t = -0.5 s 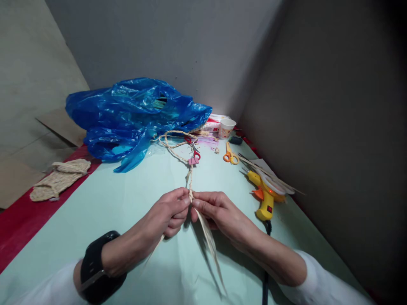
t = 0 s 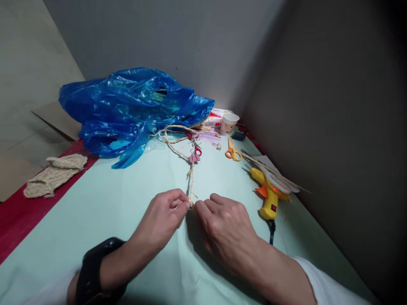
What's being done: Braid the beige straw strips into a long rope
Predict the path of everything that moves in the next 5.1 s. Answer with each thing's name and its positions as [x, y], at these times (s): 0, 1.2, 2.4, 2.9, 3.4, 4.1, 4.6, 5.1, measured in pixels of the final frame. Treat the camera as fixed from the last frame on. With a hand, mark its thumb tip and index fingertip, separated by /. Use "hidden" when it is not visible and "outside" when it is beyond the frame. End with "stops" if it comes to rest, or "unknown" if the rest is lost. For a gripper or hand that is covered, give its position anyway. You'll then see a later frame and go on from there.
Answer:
left hand: [192, 202]/[189, 212] [195, 206]/[197, 204] [187, 224]/[187, 237] [193, 197]/[193, 205] [192, 206]/[188, 214] [193, 207]/[187, 218] [193, 207]/[191, 218] [188, 210]/[185, 229]
right hand: [203, 218]/[200, 221] [194, 198]/[193, 212] [193, 200]/[189, 216] [193, 199]/[188, 219] [193, 209]/[192, 209] [188, 238]/[185, 250] [194, 204]/[190, 216] [193, 207]/[198, 225]

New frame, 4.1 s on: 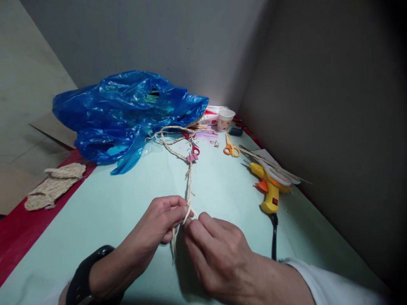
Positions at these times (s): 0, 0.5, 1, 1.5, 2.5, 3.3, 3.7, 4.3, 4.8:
flat beige straw strip: [275, 165] [275, 165] [275, 165] [275, 165] [275, 165] [275, 165] [275, 165] [261, 163] [259, 154]
left hand: [192, 208]/[188, 219] [193, 207]/[192, 219] [188, 211]/[186, 230] [187, 225]/[192, 231] [200, 205]/[195, 203] [195, 204]/[187, 213] [199, 207]/[187, 213] [198, 203]/[186, 212] [198, 201]/[186, 211]
right hand: [189, 240]/[188, 251] [193, 205]/[190, 217] [192, 207]/[199, 225] [193, 206]/[185, 219] [194, 213]/[188, 209] [187, 232]/[191, 239] [193, 242]/[207, 245] [247, 153]/[250, 149] [249, 142]/[248, 147]

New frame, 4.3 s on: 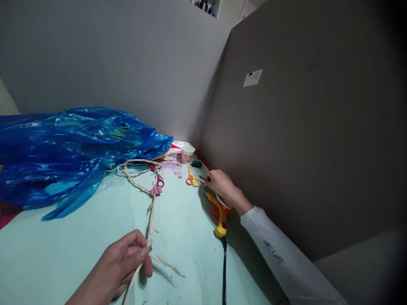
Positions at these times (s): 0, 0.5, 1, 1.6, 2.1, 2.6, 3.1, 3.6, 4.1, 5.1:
flat beige straw strip: [215, 191] [211, 185] [192, 258] [182, 260] [179, 267] [177, 270] [171, 290] [156, 262] [155, 256] [156, 246]
left hand: [158, 240]/[145, 254] [157, 238]/[145, 253] [154, 240]/[148, 249] [152, 243]/[147, 249] [155, 242]/[152, 251] [157, 246]/[152, 253] [155, 244]/[151, 252] [149, 254]/[148, 256] [148, 250]/[148, 258] [148, 245]/[142, 260]
right hand: [205, 183]/[207, 180] [203, 176]/[203, 180] [172, 241]/[171, 240] [189, 265]/[197, 272] [193, 275]/[195, 284] [188, 278]/[191, 289] [147, 262]/[151, 269] [159, 263]/[159, 272] [158, 258]/[156, 263] [163, 244]/[162, 251]

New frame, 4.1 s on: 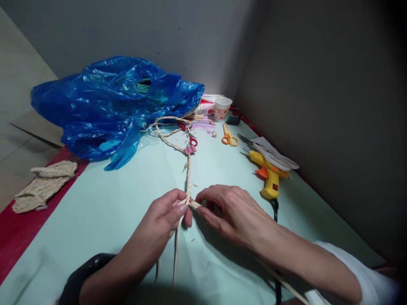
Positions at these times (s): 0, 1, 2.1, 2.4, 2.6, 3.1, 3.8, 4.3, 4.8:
braided beige straw rope: [189, 178] [190, 176] [189, 176] [188, 176] [188, 175] [188, 178] [181, 178] stops
flat beige straw strip: [197, 206] [198, 198] [192, 201] [183, 202] [181, 202] hidden hidden hidden [225, 252]
left hand: [191, 201]/[192, 207] [190, 196]/[186, 208] [189, 194]/[185, 210] [193, 200]/[187, 207] [192, 199]/[188, 208] [187, 199]/[190, 205] [172, 214]/[178, 222] [175, 233]/[184, 216] [189, 249]/[193, 236]
right hand: [201, 209]/[199, 212] [205, 197]/[205, 203] [198, 200]/[193, 203] [199, 202]/[192, 208] [195, 200]/[192, 208] [195, 204]/[195, 211] [187, 208]/[184, 214] [182, 210]/[182, 212] [184, 210]/[185, 213]

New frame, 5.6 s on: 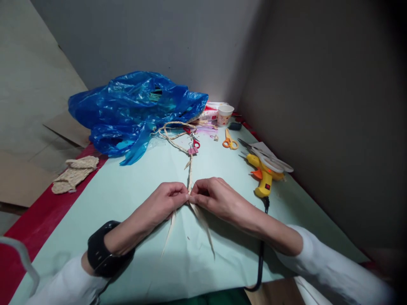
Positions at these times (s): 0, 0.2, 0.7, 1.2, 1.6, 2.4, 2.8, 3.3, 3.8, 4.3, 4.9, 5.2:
flat beige straw strip: [216, 241] [216, 243] [217, 248] [200, 262] [191, 261] [194, 241] [195, 240] [192, 238] [195, 235] [197, 232] hidden hidden
left hand: [193, 194]/[186, 203] [193, 196]/[187, 206] [191, 197]/[193, 206] [190, 199]/[191, 208] [189, 201]/[191, 208] [190, 195]/[187, 200] [185, 197]/[187, 205] [185, 197]/[187, 194] [191, 208]/[193, 217] [193, 188]/[193, 193] [195, 192]/[190, 200] [194, 195]/[190, 202]
right hand: [192, 197]/[195, 205] [198, 198]/[200, 204] [195, 199]/[192, 192] [194, 199]/[192, 190] [193, 201]/[187, 193] [190, 195]/[191, 204] [189, 193]/[195, 210] [190, 193]/[198, 209] [187, 188]/[179, 194] [190, 192]/[183, 203] [197, 197]/[198, 201] [193, 212]/[192, 216]

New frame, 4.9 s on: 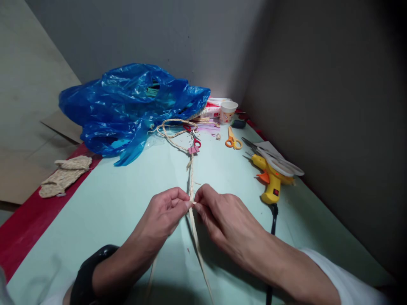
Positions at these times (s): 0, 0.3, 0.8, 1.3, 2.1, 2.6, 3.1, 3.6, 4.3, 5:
braided beige straw rope: [191, 178] [190, 180] [187, 177] [180, 180] [168, 153] [183, 149] [189, 118] [194, 121] [193, 122] [192, 132]
pink binder clip: [193, 150] [193, 150] [193, 150] [191, 150] [191, 131] [208, 151] [215, 114] [212, 122] [201, 135] [198, 142]
left hand: [195, 200]/[190, 209] [193, 203]/[190, 211] [190, 200]/[186, 203] [179, 206]/[175, 212] [162, 172]/[163, 179] [170, 140]/[168, 137] [169, 133]/[171, 136] [182, 132]/[181, 134] [193, 135]/[194, 136] [194, 148]/[193, 149]
right hand: [197, 206]/[198, 210] [192, 224]/[191, 227] [198, 193]/[198, 200] [193, 143]/[198, 149] [192, 126]/[195, 130] [211, 148]/[209, 149] [217, 117]/[218, 116] [218, 117]/[217, 117] [205, 132]/[205, 132] [201, 139]/[198, 137]

